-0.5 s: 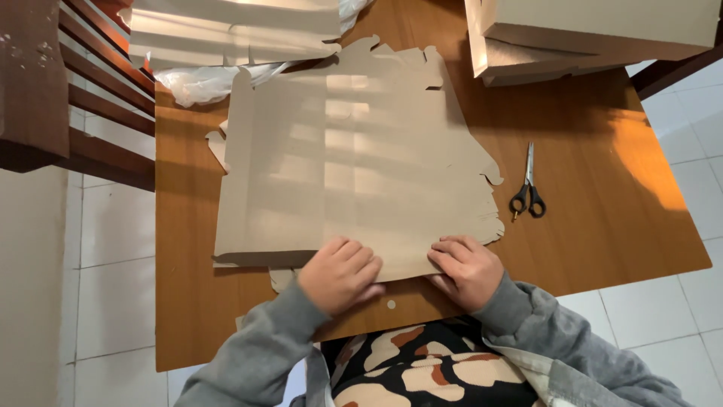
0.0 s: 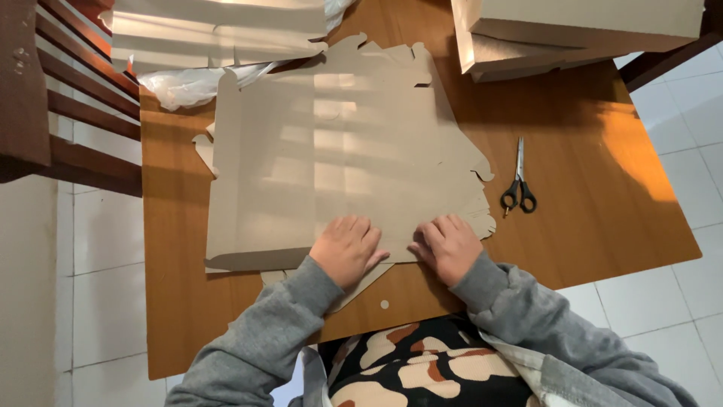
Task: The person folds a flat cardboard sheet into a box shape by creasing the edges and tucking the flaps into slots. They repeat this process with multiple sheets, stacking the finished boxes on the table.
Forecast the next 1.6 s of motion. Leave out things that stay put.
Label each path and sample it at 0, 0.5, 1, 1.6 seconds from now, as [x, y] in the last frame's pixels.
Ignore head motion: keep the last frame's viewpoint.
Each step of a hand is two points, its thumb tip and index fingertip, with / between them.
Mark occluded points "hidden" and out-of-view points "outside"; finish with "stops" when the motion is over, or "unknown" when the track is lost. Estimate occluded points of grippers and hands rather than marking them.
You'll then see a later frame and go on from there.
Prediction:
left hand: [389, 249]/[370, 237] [389, 251]/[367, 243] [383, 248]/[360, 249] [383, 269]/[349, 263]
right hand: [410, 244]/[420, 231] [436, 308]/[437, 241] [430, 260]/[432, 247] [459, 216]/[441, 198]

